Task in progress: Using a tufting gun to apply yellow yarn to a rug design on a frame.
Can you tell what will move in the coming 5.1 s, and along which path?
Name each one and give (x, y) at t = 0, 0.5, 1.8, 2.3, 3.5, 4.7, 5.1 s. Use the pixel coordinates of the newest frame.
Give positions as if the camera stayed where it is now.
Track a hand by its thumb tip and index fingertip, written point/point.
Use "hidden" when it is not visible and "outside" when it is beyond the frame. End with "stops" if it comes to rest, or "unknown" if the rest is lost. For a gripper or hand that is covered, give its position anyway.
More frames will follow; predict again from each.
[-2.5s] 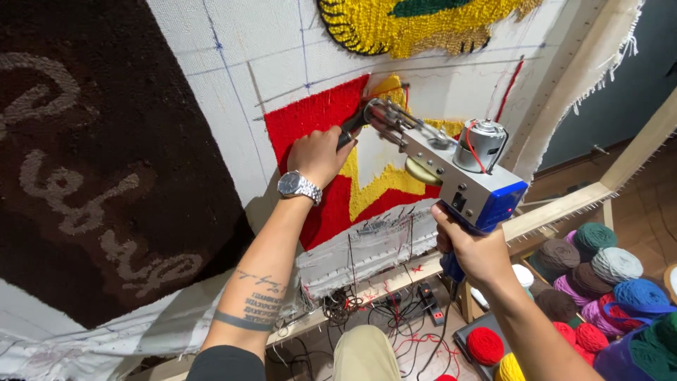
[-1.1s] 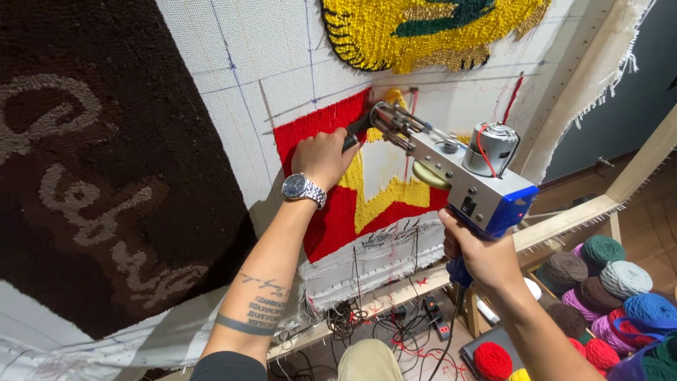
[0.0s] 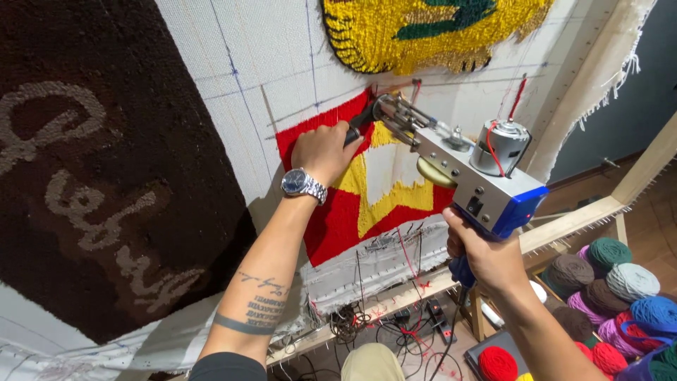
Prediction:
silver and blue tufting gun: (471, 176) (474, 175) (615, 209) (582, 213) (518, 198) (466, 195) (471, 194)
left hand: (357, 143)/(343, 136) (354, 140)/(342, 130) (473, 207)/(472, 207) (459, 226)/(459, 229) (432, 216)/(425, 213) (363, 183)/(360, 188) (363, 184)/(365, 184)
right hand: (448, 210)/(453, 231) (449, 208)/(453, 227) (616, 289)/(591, 249) (585, 283)/(582, 268) (514, 255)/(524, 258) (457, 238)/(455, 242) (461, 238)/(462, 240)

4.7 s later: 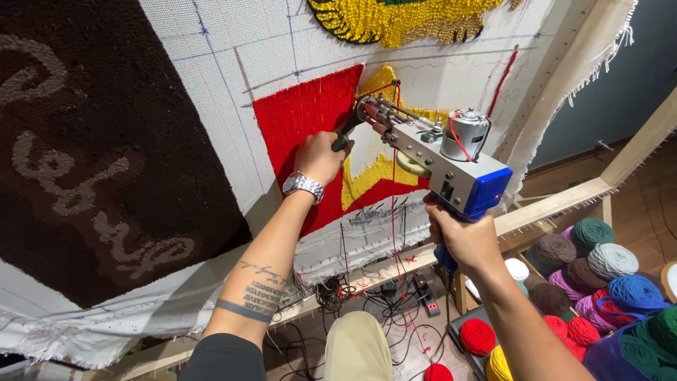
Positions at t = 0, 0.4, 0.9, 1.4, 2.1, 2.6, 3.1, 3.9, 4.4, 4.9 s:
silver and blue tufting gun: (444, 164) (449, 163) (446, 159) (452, 151) (455, 144) (460, 140) (464, 134) (468, 129) (493, 134) (557, 160)
left hand: (345, 153)/(342, 159) (344, 154)/(347, 155) (340, 148)/(343, 146) (340, 141)/(340, 143) (340, 134)/(340, 140) (340, 129)/(341, 137) (341, 124)/(344, 128) (347, 113)/(343, 121) (394, 129)/(384, 136) (444, 164)/(441, 171)
right hand: (431, 206)/(429, 209) (435, 205)/(435, 207) (434, 200)/(438, 209) (437, 193)/(441, 208) (438, 191)/(444, 206) (443, 187)/(452, 203) (445, 184)/(455, 204) (448, 175)/(458, 202) (476, 190)/(487, 201) (554, 233)/(545, 203)

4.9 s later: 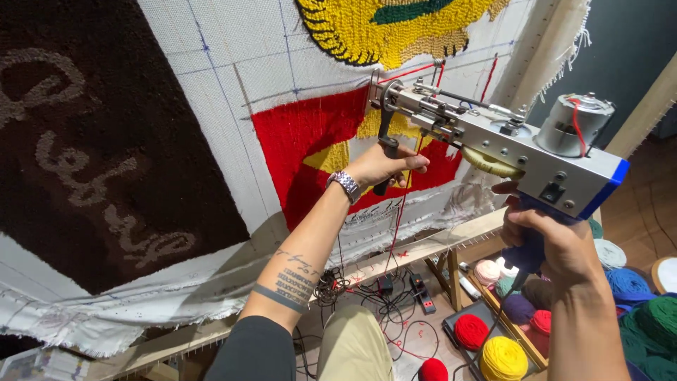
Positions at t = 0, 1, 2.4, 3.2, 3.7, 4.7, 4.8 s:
silver and blue tufting gun: (518, 155) (494, 171) (434, 165) (499, 203) (500, 209) (495, 218) (497, 220)
left hand: (423, 161)/(422, 169) (413, 177)/(414, 181) (364, 155)/(348, 167) (359, 122)/(359, 117) (365, 137)/(352, 124) (355, 144)/(354, 138) (363, 145)/(358, 140)
right hand: (516, 218)/(509, 193) (494, 229)/(495, 218) (423, 207)/(427, 208) (492, 256)/(497, 242) (493, 262)/(496, 250) (486, 274)/(486, 262) (486, 275)/(479, 253)

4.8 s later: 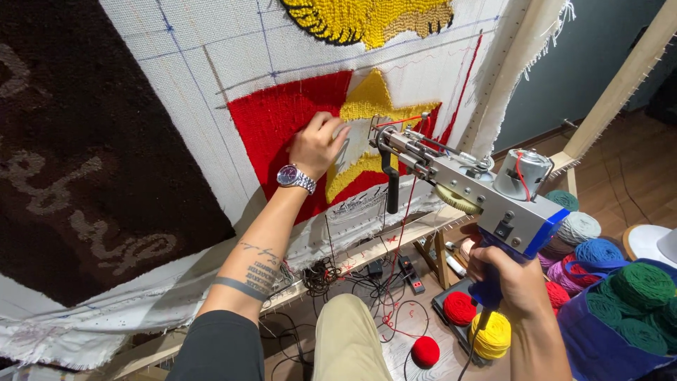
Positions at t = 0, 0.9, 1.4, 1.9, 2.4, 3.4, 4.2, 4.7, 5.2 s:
silver and blue tufting gun: (488, 199) (477, 175) (496, 182) (496, 184) (498, 184) (485, 169) (465, 142) (438, 132) (419, 132)
left hand: (347, 126)/(341, 122) (331, 99)/(337, 68) (327, 90)/(331, 86) (338, 103)/(330, 90) (321, 92)/(322, 88) (391, 182)/(392, 158) (389, 149)/(387, 147) (376, 137)/(372, 130) (369, 131)/(362, 127)
right hand: (478, 255)/(471, 233) (477, 234)/(477, 224) (491, 244)/(495, 229) (491, 248)/(492, 232) (494, 247)/(496, 235) (487, 234)/(482, 222) (466, 206)/(466, 206) (430, 191)/(437, 192) (409, 184)/(413, 185)

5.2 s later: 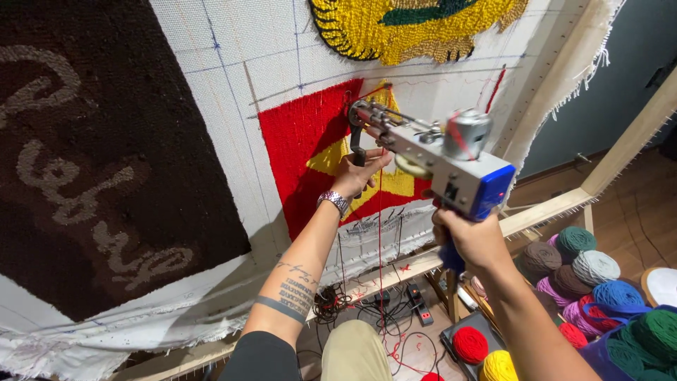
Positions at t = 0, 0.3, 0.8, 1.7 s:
silver and blue tufting gun: (442, 163) (440, 162) (488, 164) (486, 213)
left hand: (390, 158)/(382, 153) (391, 160)/(384, 156) (399, 176)/(397, 176) (398, 204)/(387, 227)
right hand: (433, 215)/(437, 216) (436, 220)/(440, 228) (495, 229)/(477, 216) (510, 252)/(496, 242)

